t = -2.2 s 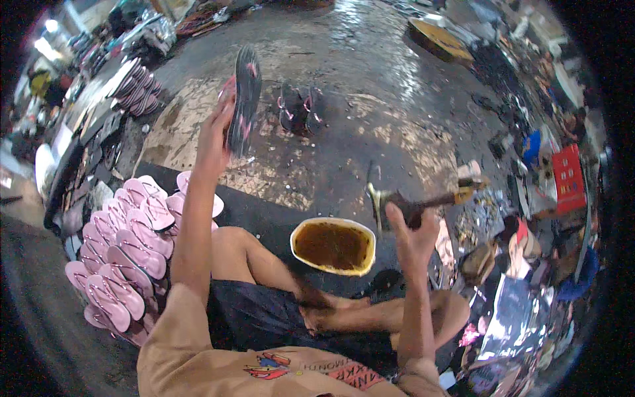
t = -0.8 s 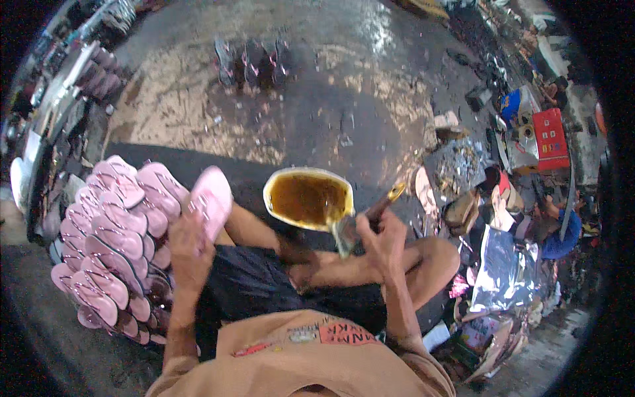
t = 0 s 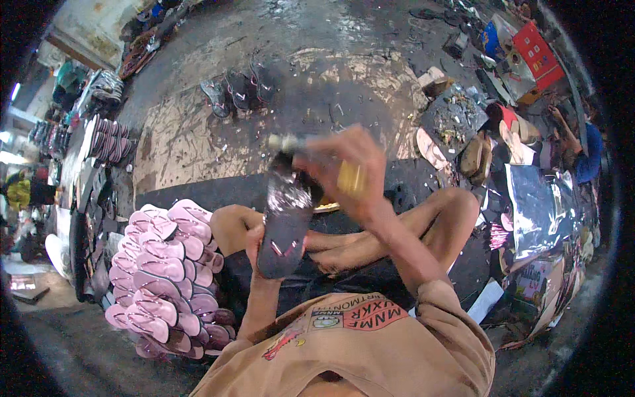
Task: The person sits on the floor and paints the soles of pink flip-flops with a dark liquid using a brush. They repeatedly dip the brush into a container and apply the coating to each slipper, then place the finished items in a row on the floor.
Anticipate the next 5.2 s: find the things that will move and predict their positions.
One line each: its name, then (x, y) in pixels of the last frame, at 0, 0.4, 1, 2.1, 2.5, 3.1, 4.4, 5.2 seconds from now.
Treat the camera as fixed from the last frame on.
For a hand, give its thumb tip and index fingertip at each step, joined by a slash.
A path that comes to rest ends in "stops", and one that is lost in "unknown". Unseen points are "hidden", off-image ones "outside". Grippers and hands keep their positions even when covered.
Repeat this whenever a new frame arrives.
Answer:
wooden-handled paint brush: (322, 162) (353, 139) (289, 281) (385, 82) (408, 126) (352, 152) (322, 164) (363, 161)
pink flip-flop with black sole: (286, 216) (302, 221) (289, 188) (297, 183) (285, 78) stops
pink flip-flop with black sole: hidden hidden hidden hidden (191, 197) (190, 217) (288, 204) (299, 204)
left hand: (250, 229)/(283, 213) (256, 243)/(289, 232) (275, 199)/(282, 186) (264, 192)/(282, 186) (276, 80)/(275, 77) (184, 203)/(177, 205) (259, 222)/(287, 209) (262, 221)/(284, 203)
right hand: (303, 181)/(307, 163) (335, 149)/(350, 134) (288, 248)/(289, 232) (359, 95)/(373, 93) (387, 122)/(391, 126) (345, 158)/(351, 152) (314, 174)/(316, 161) (325, 191)/(331, 176)

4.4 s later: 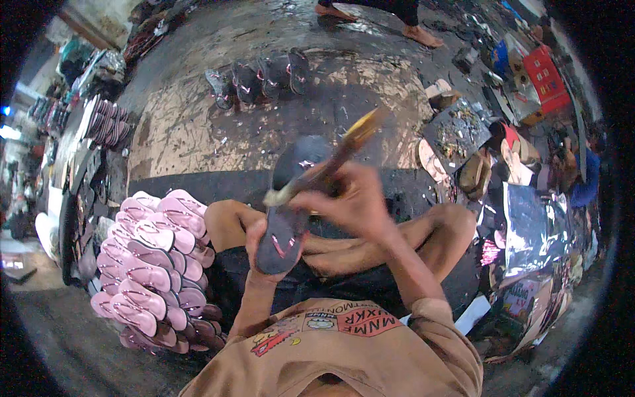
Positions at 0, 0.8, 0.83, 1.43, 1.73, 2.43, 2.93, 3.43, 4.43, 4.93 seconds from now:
wooden-handled paint brush: (325, 167) (369, 168) (335, 200) (323, 235) (348, 202) (375, 191) (335, 170) (376, 153) (409, 151) (427, 154)
pink flip-flop with black sole: (290, 206) (298, 207) (301, 200) (302, 172) (289, 170) (236, 183) (302, 186) (306, 183) (314, 52) (325, 66)
left hand: (256, 221)/(285, 209) (258, 220)/(282, 203) (262, 215)/(282, 199) (263, 185)/(285, 176) (250, 192)/(267, 173) (234, 198)/(228, 182) (266, 193)/(285, 173) (269, 190)/(286, 171) (304, 57)/(303, 53) (267, 112)/(263, 105)
right hand: (316, 177)/(320, 164) (328, 195)/(335, 180) (313, 223)/(317, 205) (302, 234)/(311, 222) (314, 210)/(328, 200) (365, 192)/(376, 191) (308, 180)/(318, 163) (345, 156)/(343, 152) (389, 146)/(395, 148) (421, 146)/(425, 148)

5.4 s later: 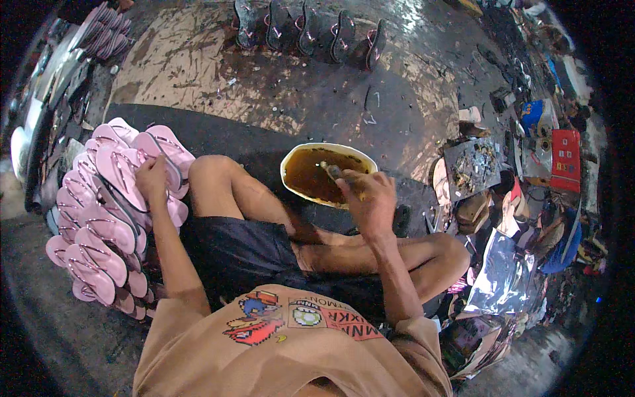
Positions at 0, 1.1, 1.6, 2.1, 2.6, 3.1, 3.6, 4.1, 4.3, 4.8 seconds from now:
wooden-handled paint brush: (342, 177) (368, 166) (457, 156) (326, 247) (339, 266) (438, 109) (432, 178) (417, 173) (358, 176) (393, 206)
pink flip-flop with black sole: (123, 177) (298, 218) (314, 229) (332, 192) (341, 173) (336, 193) (235, 29) (220, 27) stops
pink flip-flop with black sole: (171, 149) (171, 149) (171, 149) (171, 149) (171, 149) (171, 149) (171, 149) (171, 149) (168, 154) (223, 204)
left hand: (161, 158)/(159, 166) (245, 214)/(287, 207) (256, 219)/(295, 205) (278, 187)/(298, 157) (272, 181)/(296, 155) (282, 177)/(302, 158) (224, 29)/(228, 29) (153, 121)/(137, 117) (162, 160)/(148, 153) (202, 214)/(194, 196)
right hand: (347, 180)/(353, 174) (335, 176)/(353, 161) (417, 157)/(432, 150) (306, 260)/(312, 239) (311, 262)/(326, 242) (399, 115)/(410, 125) (424, 170)/(422, 174) (412, 176)/(415, 173) (356, 181)/(361, 172) (398, 198)/(402, 198)

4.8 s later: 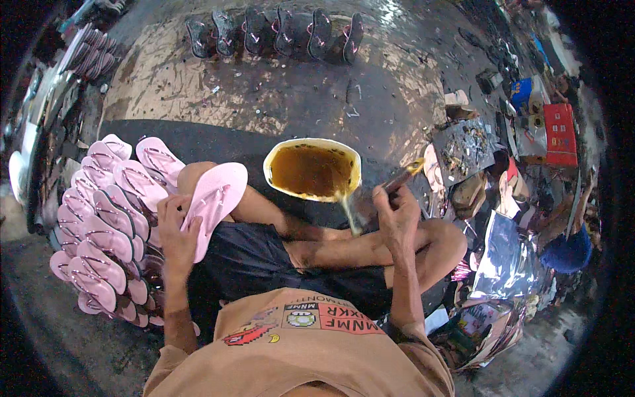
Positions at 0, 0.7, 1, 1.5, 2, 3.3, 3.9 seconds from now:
wooden-handled paint brush: (382, 194) (353, 141) (406, 152) (281, 287) (320, 250) (421, 87) (415, 140)
pink flip-flop with black sole: (212, 206) (286, 223) (290, 208) (294, 169) (294, 159) (291, 169) (172, 50)
left hand: (194, 218)/(185, 201) (249, 222)/(286, 209) (236, 217)/(283, 215) (258, 184)/(276, 151) (268, 168)/(289, 137) (235, 163)/(260, 157) (163, 60)/(163, 63)
right hand: (385, 185)/(390, 185) (320, 156)/(339, 140) (366, 155)/(378, 147) (283, 290)/(282, 272) (321, 213)/(334, 196) (385, 93)/(398, 93) (401, 137)/(403, 138)

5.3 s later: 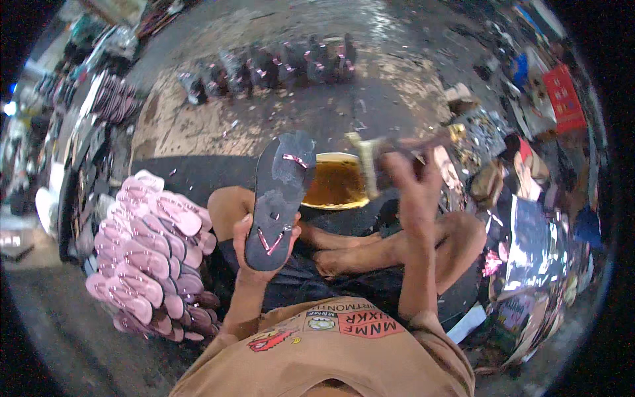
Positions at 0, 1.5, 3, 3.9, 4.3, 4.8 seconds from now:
wooden-handled paint brush: (405, 157) (354, 204) (325, 268) (483, 164) (446, 157) (398, 168)
pink flip-flop with black sole: (281, 200) (307, 176) (306, 160) (352, 62) (374, 60) (374, 60)
left hand: (248, 214)/(281, 199) (272, 185)/(287, 162) (283, 174)/(301, 159) (350, 54)/(346, 62) (175, 194)/(161, 196) (181, 209)/(185, 209)
right hand: (388, 153)/(389, 150) (312, 236)/(313, 222) (314, 254)/(322, 242) (463, 152)/(468, 154) (434, 150)/(438, 148) (390, 167)/(393, 169)

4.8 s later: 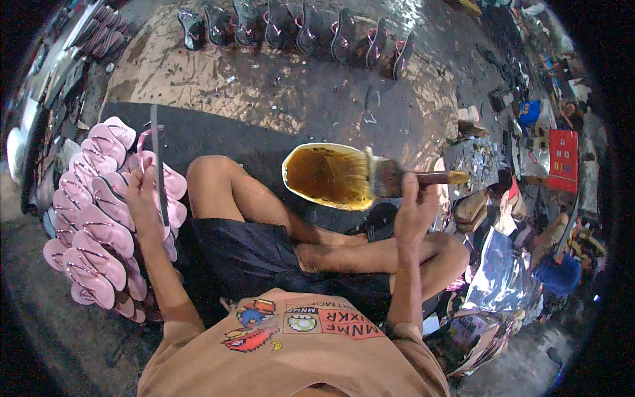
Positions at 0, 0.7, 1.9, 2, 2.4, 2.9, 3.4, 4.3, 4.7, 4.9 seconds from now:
wooden-handled paint brush: (409, 179) (387, 173) (340, 290) (388, 244) (378, 233) (347, 277) (504, 176) (480, 192) (360, 173) (392, 177)
pink flip-flop with black sole: (155, 169) (316, 215) (341, 192) (342, 190) (363, 179) (318, 159) (360, 116) (432, 74) stops
pink flip-flop with black sole: (99, 260) (99, 260) (99, 260) (99, 260) (99, 260) (99, 260) (99, 260) (99, 260) (102, 233) (97, 196)
left hand: (151, 173)/(155, 173) (249, 204)/(287, 198) (285, 177)/(314, 167) (284, 172)/(316, 165) (285, 181)/(325, 172) (281, 153)/(300, 142) (321, 123)/(354, 108) (261, 106)/(258, 99) (92, 229)/(99, 235) (110, 233)/(105, 227)
right hand: (401, 177)/(402, 177) (353, 194)/(369, 174) (339, 242)/(347, 219) (350, 234)/(359, 212) (352, 233)/(366, 216) (352, 255)/(367, 235) (491, 166)/(490, 163) (464, 179)/(471, 172) (355, 178)/(364, 170) (384, 176)/(390, 173)

